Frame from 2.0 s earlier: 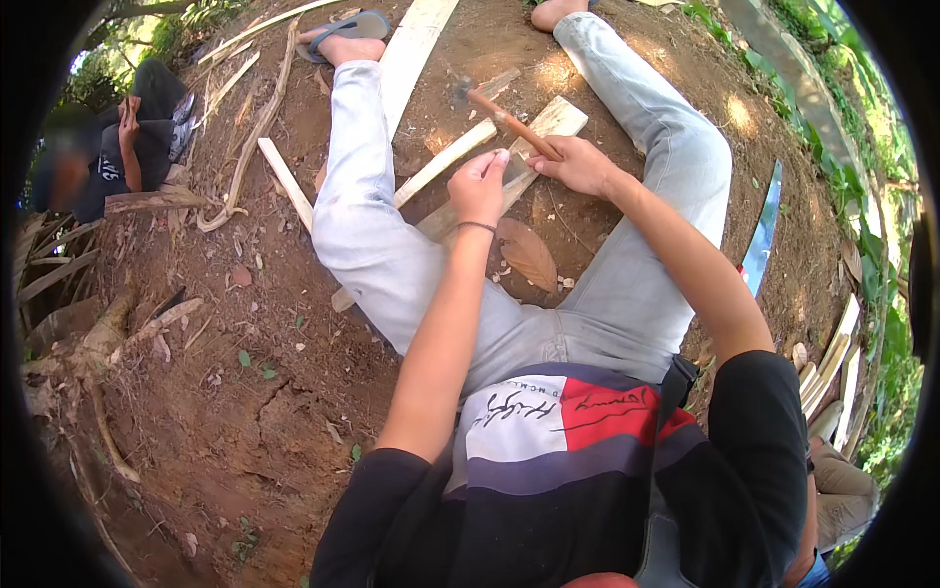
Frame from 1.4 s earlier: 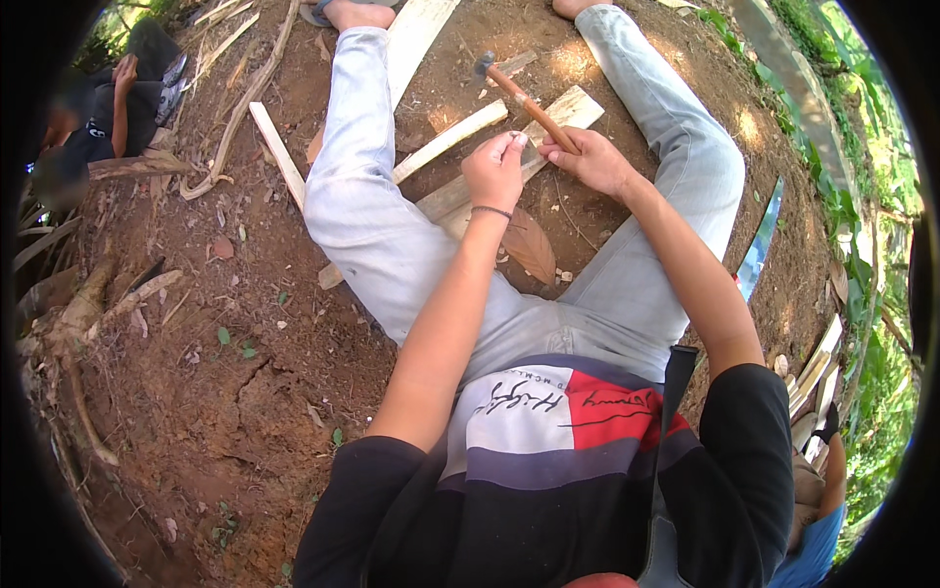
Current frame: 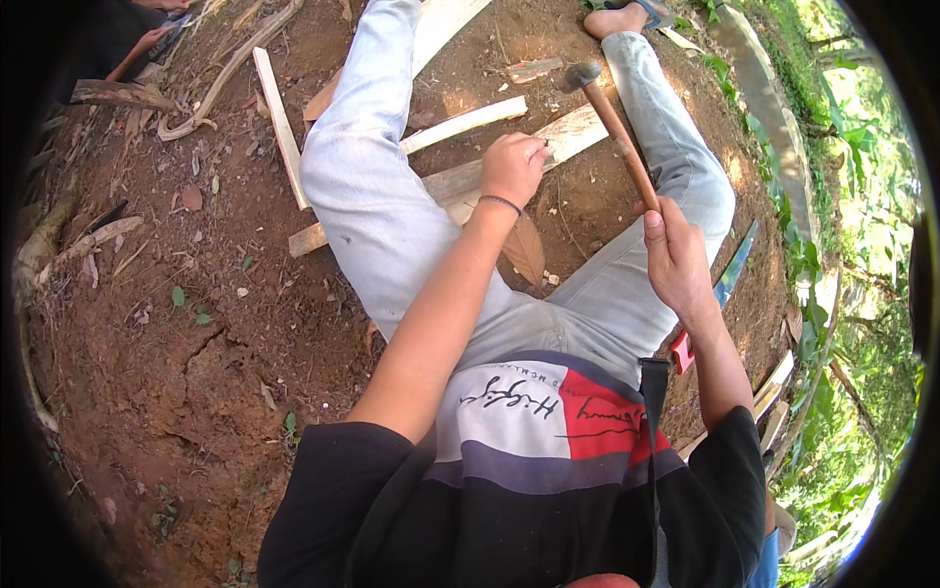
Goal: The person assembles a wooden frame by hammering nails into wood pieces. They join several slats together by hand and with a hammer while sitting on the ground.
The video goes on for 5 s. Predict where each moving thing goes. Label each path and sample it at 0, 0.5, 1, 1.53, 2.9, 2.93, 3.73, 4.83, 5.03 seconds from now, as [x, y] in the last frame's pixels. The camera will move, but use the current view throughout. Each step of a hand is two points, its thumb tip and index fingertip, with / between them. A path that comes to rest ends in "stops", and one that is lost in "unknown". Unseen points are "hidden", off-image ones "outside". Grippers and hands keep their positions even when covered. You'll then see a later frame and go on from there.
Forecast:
hammer with wooden handle: [620, 140] [605, 157] [613, 149] [605, 169] [593, 171] [601, 161] [641, 144] [597, 196] [597, 196]
weathered wooden slat: [441, 187] [441, 187] [441, 187] [441, 187] [434, 192] [434, 191] [432, 182] [165, 90] [80, 338]
L-shaped frame of joined pale slats: [448, 128] [448, 128] [448, 128] [448, 128] [448, 128] [448, 128] [448, 128] [448, 128] [404, 152]
left hand: [550, 151]/[542, 148] [551, 153]/[544, 150] [550, 156]/[543, 153] [550, 158]/[543, 154] [529, 184]/[520, 163] stops
right hand: [647, 210]/[644, 213] [636, 218]/[641, 227] [636, 215]/[646, 223] [638, 223]/[650, 230] [634, 230]/[646, 232] [636, 227]/[647, 229] [642, 226]/[653, 231] [486, 138]/[506, 132] [476, 115]/[504, 104]

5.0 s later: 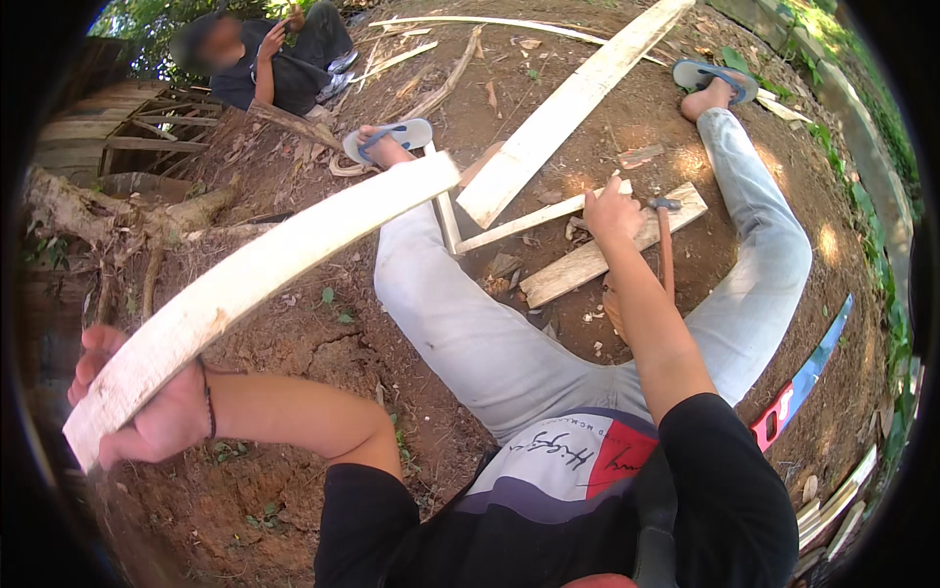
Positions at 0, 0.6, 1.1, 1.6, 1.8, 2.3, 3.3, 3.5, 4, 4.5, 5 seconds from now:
weathered wooden slat: [242, 279] [284, 351] [264, 398] [333, 291] [349, 302] [372, 245] [608, 91] [614, 99] [607, 88] [619, 61] [361, 185]
L-shaped frame of joined pale slats: [532, 220] [519, 203] [498, 237] [545, 236] [558, 205] [597, 162] [663, 172] [660, 174] [656, 168] [639, 162] [638, 161]
metal nail: hidden hidden hidden [273, 252] [273, 230] [341, 149] [633, 37] [629, 46] [636, 39] [632, 14] [639, 17]
left hand: [113, 477]/[79, 396] [204, 389]/[183, 323] [197, 471]/[155, 369] [366, 346]/[338, 229] [362, 322]/[368, 249] [408, 244]/[405, 185] [647, 118]/[603, 57] [635, 125]/[595, 64] [628, 124]/[592, 60] [639, 95]/[591, 47] [635, 95]/[596, 49]
right hand: [591, 194]/[615, 185] [582, 159]/[629, 140] [484, 194]/[469, 125] [494, 198]/[465, 147] [531, 168]/[498, 118] [587, 99]/[561, 70] [641, 137]/[607, 102] [635, 133]/[604, 100] [633, 128]/[599, 88] [632, 103]/[616, 92] [630, 109]/[612, 94]

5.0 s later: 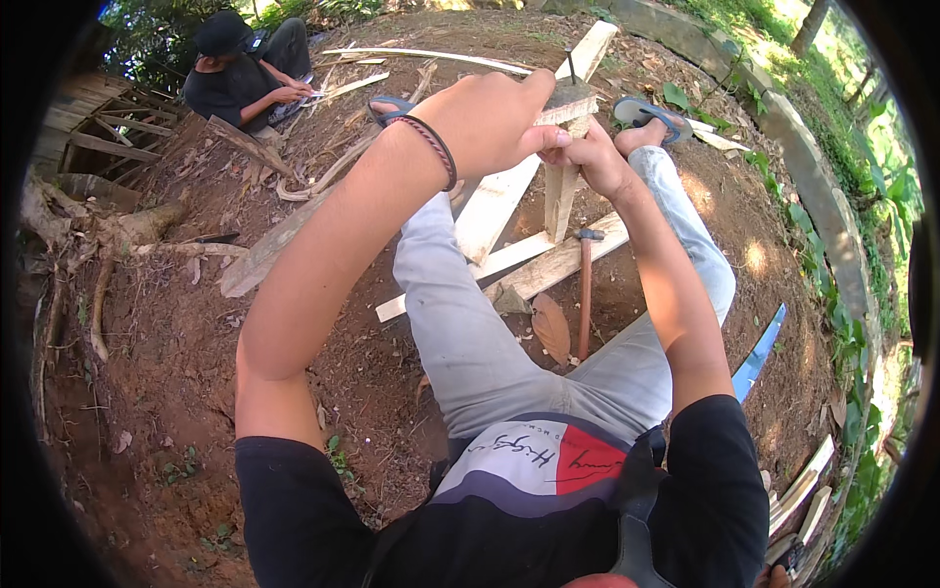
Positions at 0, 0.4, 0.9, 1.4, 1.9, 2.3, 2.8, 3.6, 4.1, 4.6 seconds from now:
hammer with wooden handle: [585, 291] [585, 291] [585, 291] [585, 291] [585, 291] [600, 270] [698, 176] [668, 44] [678, 60] outside
weathered wooden slat: [316, 209] [313, 210] [316, 201] [488, 142] [473, 110] [485, 110] [493, 122] [512, 129] stops
L-shaped frame of joined pale slats: [560, 194] [560, 196] [559, 185] stops
metal nail: [571, 68] [571, 70] [567, 69] [554, 69] [556, 54] [570, 57] [572, 69] [587, 76] stops
left hand: [560, 137]/[530, 96] [556, 142]/[525, 103] [548, 144]/[538, 81] [516, 162]/[485, 119] [498, 138]/[453, 102] [506, 145]/[450, 115] [515, 158]/[463, 130] [527, 162]/[478, 133] stops
right hand: [557, 148]/[541, 135] [558, 152]/[541, 138] [576, 94]/[546, 71] [571, 98]/[549, 71] [580, 299]/[609, 291] [588, 284]/[600, 281] [700, 219]/[695, 177] [746, 116]/[746, 107] [753, 106]/[756, 106] [756, 67]/[762, 83]

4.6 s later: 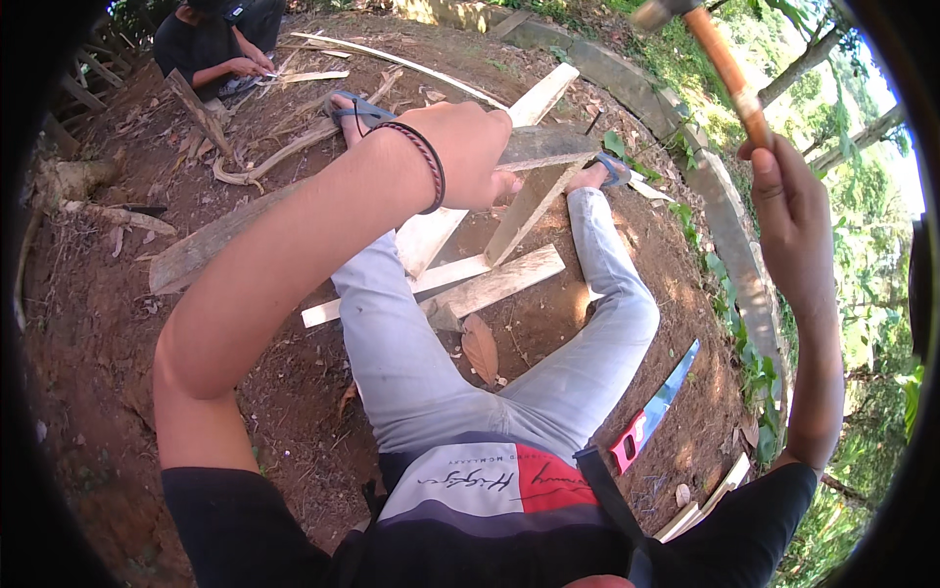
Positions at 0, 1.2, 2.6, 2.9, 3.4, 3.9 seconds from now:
hammer with wooden handle: [730, 73] [721, 96] [674, 121] [671, 126] [765, 76] [830, 91]
right hand: [747, 156]/[741, 165] [757, 159]/[751, 166] [731, 153]/[731, 159] [728, 152]/[736, 166] [755, 144]/[748, 151] [783, 128]/[771, 134]

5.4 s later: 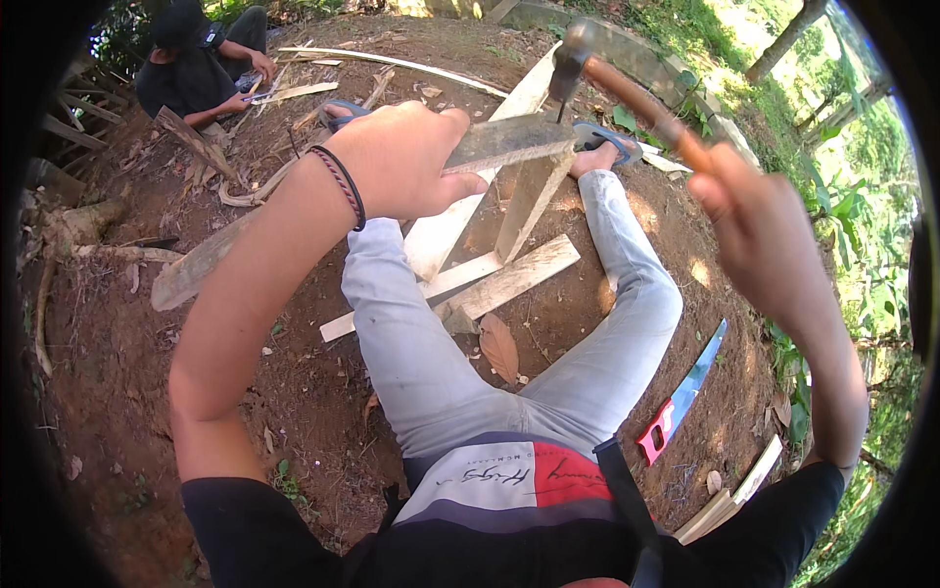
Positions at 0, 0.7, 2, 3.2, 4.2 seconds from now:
hammer with wooden handle: [649, 110] [754, 33] [574, 123] [585, 236] [570, 278]
weathered wooden slat: [470, 148] [475, 148] [483, 169] [403, 300] [421, 319]
left hand: [471, 187]/[428, 148] [478, 178]/[439, 136] [505, 198]/[454, 165] [490, 296]/[471, 272] [496, 295]/[479, 271]
right hand: [713, 143]/[723, 165] [755, 102]/[750, 114] [525, 179]/[546, 176] [578, 233]/[574, 234] [580, 312]/[581, 290]

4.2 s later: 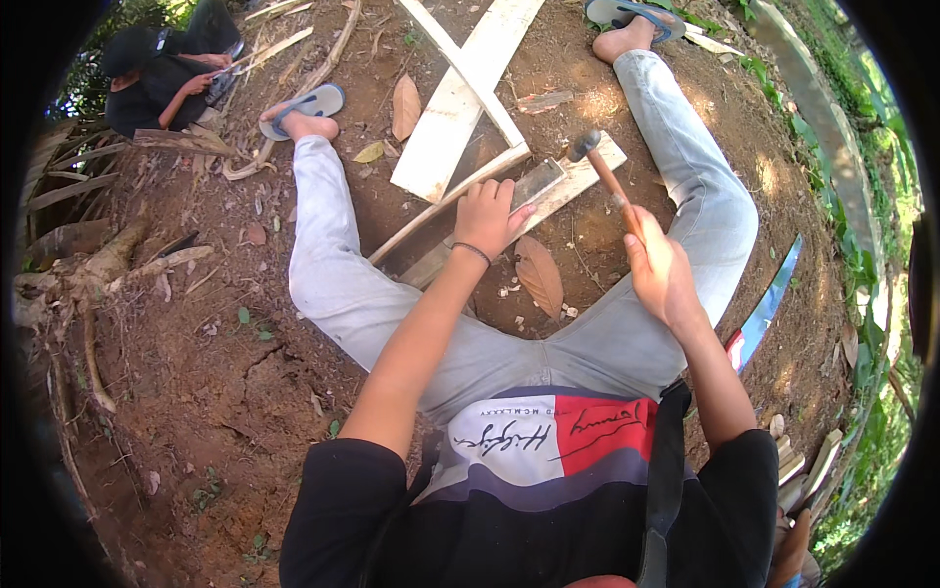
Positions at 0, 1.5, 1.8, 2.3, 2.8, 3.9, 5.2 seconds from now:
hammer with wooden handle: [615, 191] [628, 220] [636, 210] [611, 199] [621, 214] [631, 196] [614, 211]
weathered wooden slat: [448, 253] [480, 242] [482, 243] [509, 230] [491, 237] [483, 243] [485, 243]
left hand: [532, 213]/[508, 186] [556, 208]/[531, 183] [567, 219]/[535, 182] [570, 208]/[545, 177] [566, 208]/[543, 179] [569, 215]/[536, 191] [566, 210]/[535, 189]
right hand: [632, 236]/[632, 207] [633, 257]/[636, 228] [641, 252]/[643, 222] [613, 239]/[617, 210] [620, 258]/[625, 230] [628, 245]/[633, 229] [631, 243]/[640, 245]

